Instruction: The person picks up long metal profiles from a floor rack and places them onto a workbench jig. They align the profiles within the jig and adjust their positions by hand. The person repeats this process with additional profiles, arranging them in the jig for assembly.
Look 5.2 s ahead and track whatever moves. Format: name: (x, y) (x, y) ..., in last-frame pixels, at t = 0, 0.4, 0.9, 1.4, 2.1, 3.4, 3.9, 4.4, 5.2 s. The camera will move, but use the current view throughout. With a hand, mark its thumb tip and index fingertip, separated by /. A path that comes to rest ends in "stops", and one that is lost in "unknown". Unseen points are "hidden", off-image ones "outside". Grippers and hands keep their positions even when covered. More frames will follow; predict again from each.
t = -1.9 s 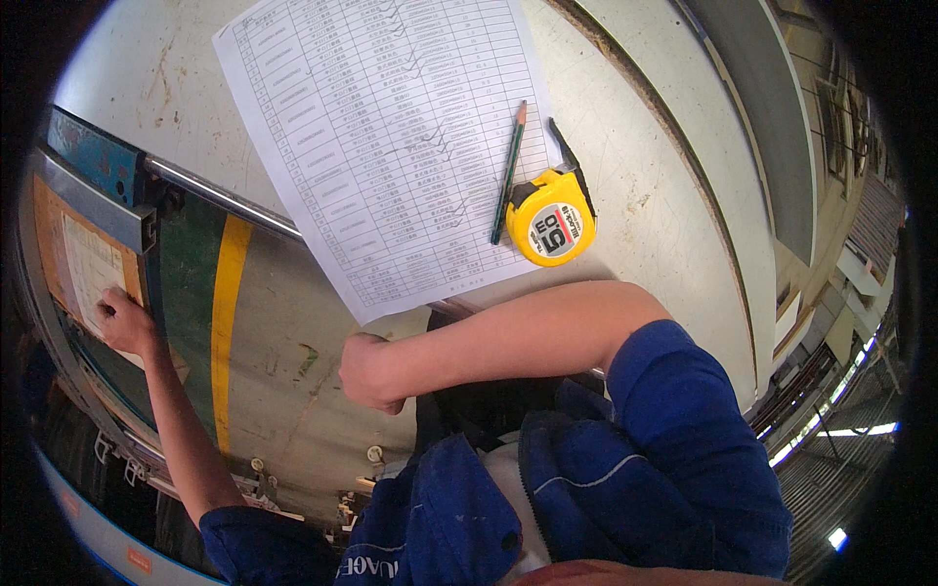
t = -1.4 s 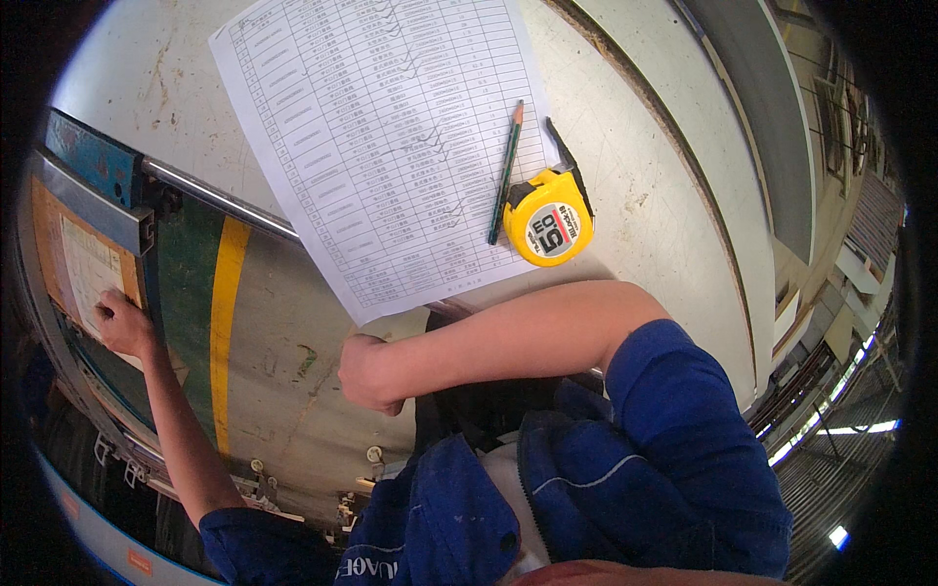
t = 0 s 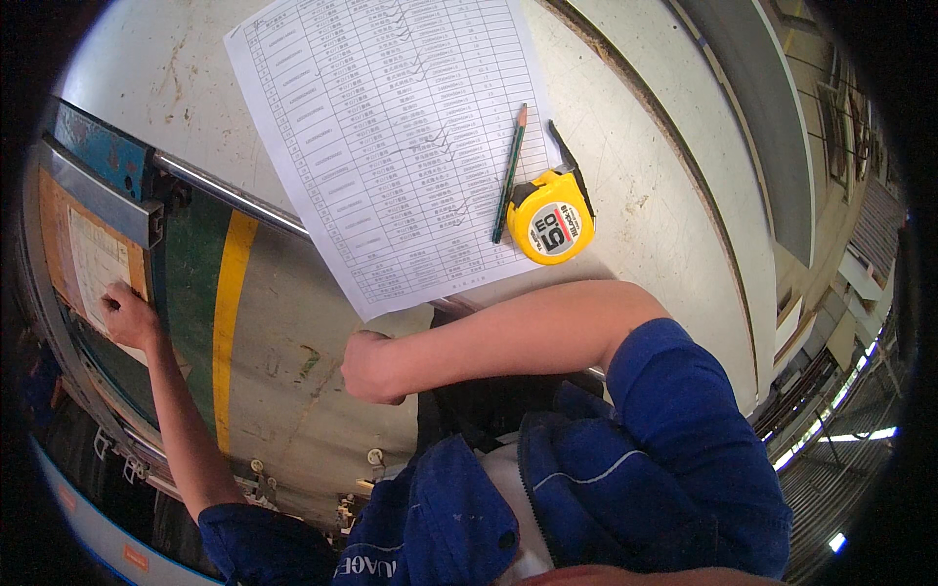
left hand: (115, 281)/(124, 294) (114, 282)/(123, 293) (115, 282)/(121, 293) (115, 279)/(121, 287) (387, 415)/(386, 416) (488, 412)/(493, 408) (484, 433)/(484, 429) (482, 432)/(486, 428) (424, 471)/(425, 471)
right hand: (398, 393)/(384, 380) (398, 393)/(383, 379) (396, 387)/(384, 377) (385, 365)/(379, 358) (377, 334)/(371, 325) unknown

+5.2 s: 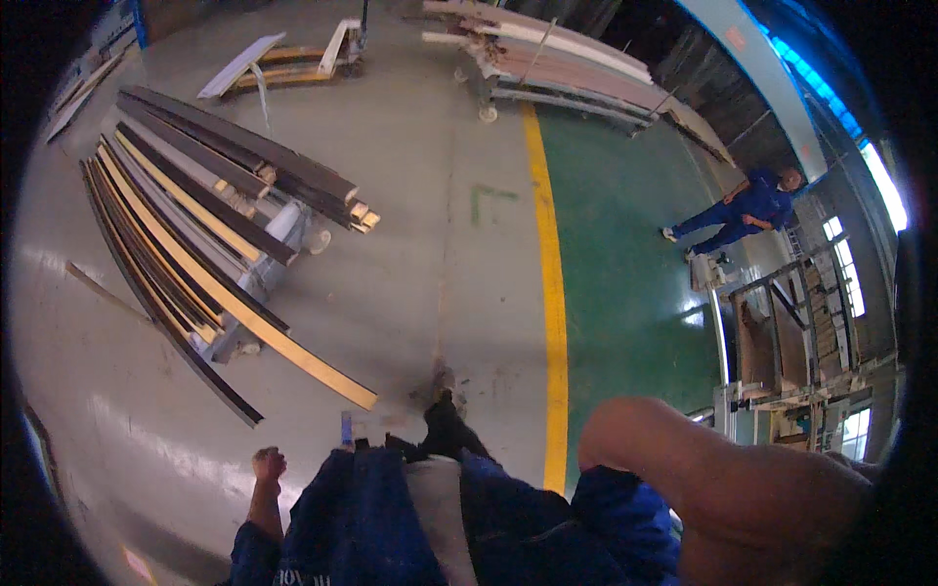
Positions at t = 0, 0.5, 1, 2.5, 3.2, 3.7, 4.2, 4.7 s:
long dark brown profile: (249, 142) (249, 142) (249, 142) (292, 155) (303, 150) (314, 130) (322, 136) (334, 155)
left hand: (276, 448)/(277, 453) (349, 429)/(349, 431) (306, 347)/(309, 352) (251, 197)/(254, 211) (259, 187)/(262, 203) (251, 186)/(240, 199) (279, 161)/(275, 170) (259, 173)/(259, 176)

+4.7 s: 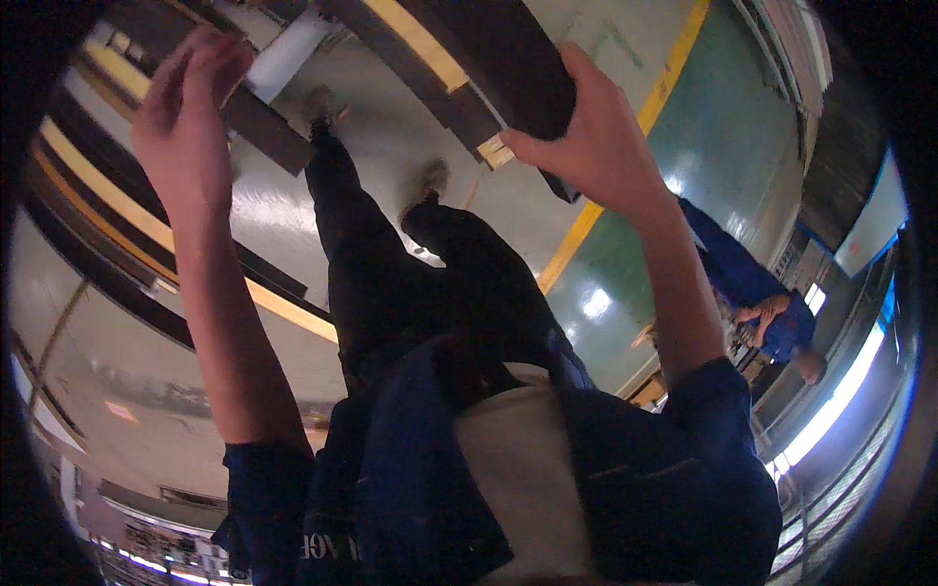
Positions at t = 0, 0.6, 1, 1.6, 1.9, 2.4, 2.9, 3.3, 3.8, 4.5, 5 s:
long dark brown profile: (501, 47) (509, 121) (487, 91) stops
left hand: (209, 58)/(215, 39) (384, 253)/(383, 242) (408, 245)/(406, 236) (449, 231)/(446, 219) (378, 212)/(360, 201) (286, 119)/(282, 121) (281, 134)/(274, 137) (279, 134)/(264, 133) (255, 138)/(252, 119) (244, 145)/(240, 114) (242, 148)/(236, 117)
right hand: (507, 139)/(534, 62) (481, 79)/(487, 53) (488, 149)/(493, 128) (480, 139)/(486, 121) (439, 133)/(454, 93) (477, 126)/(504, 87) (518, 136)/(564, 92) (523, 142)/(578, 93) (505, 143)/(556, 81) (481, 146)/(495, 77) (479, 150)/(487, 82)

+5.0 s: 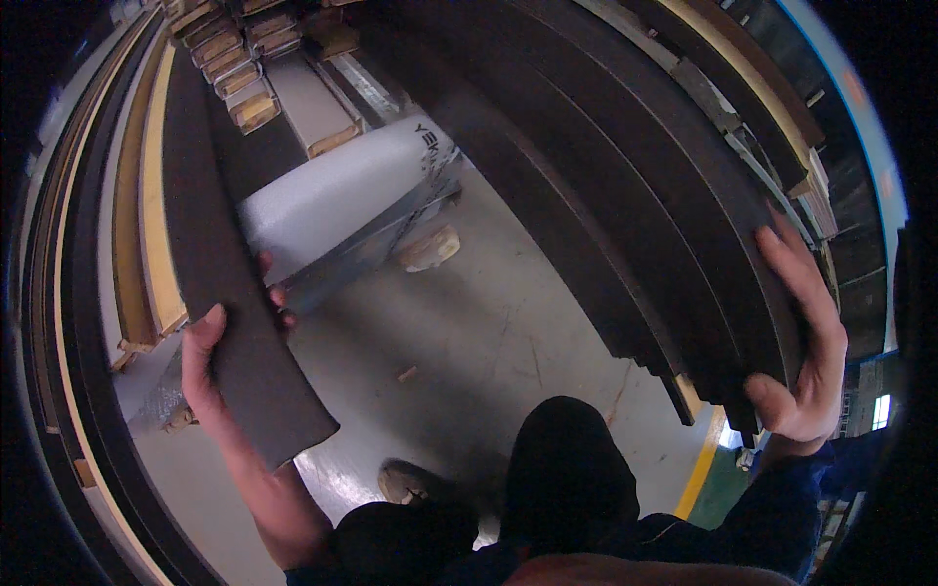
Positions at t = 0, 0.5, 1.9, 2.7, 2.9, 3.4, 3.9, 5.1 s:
left hand: (210, 313)/(234, 256) (211, 317)/(235, 262) (207, 319)/(233, 259) (207, 319)/(234, 260) (211, 316)/(234, 261) (207, 302)/(237, 255) (202, 299)/(233, 251) (221, 289)/(253, 257)
right hand: (754, 401)/(754, 242) (739, 408)/(737, 252) (734, 407)/(737, 258) (735, 411)/(740, 255) (727, 400)/(726, 259) (774, 231)/(731, 150) (722, 131)/(690, 120) (628, 160)/(613, 146)

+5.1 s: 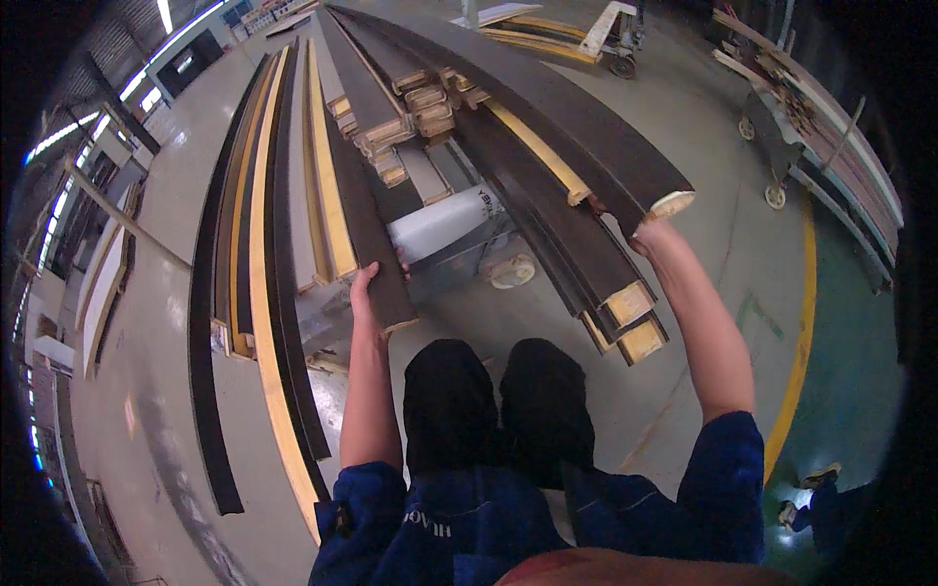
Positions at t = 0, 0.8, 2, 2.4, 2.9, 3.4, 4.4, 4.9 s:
long dark brown profile: (542, 95) (542, 95) (542, 95) (542, 95) (542, 95) (542, 95) (458, 66) (465, 82)
left hand: (372, 263)/(391, 253) (377, 260)/(398, 252) (390, 260)/(405, 259) (395, 269)/(403, 268) (421, 305)/(400, 320) (385, 132)/(382, 164) (400, 125)/(393, 163) (396, 124)/(384, 158)
right hand: (594, 202)/(590, 194) (602, 158)/(608, 177) (658, 202)/(654, 200) (659, 237)/(645, 246) (611, 236)/(598, 257) (629, 250)/(616, 261) (464, 101)/(501, 65) (474, 117)/(514, 81)

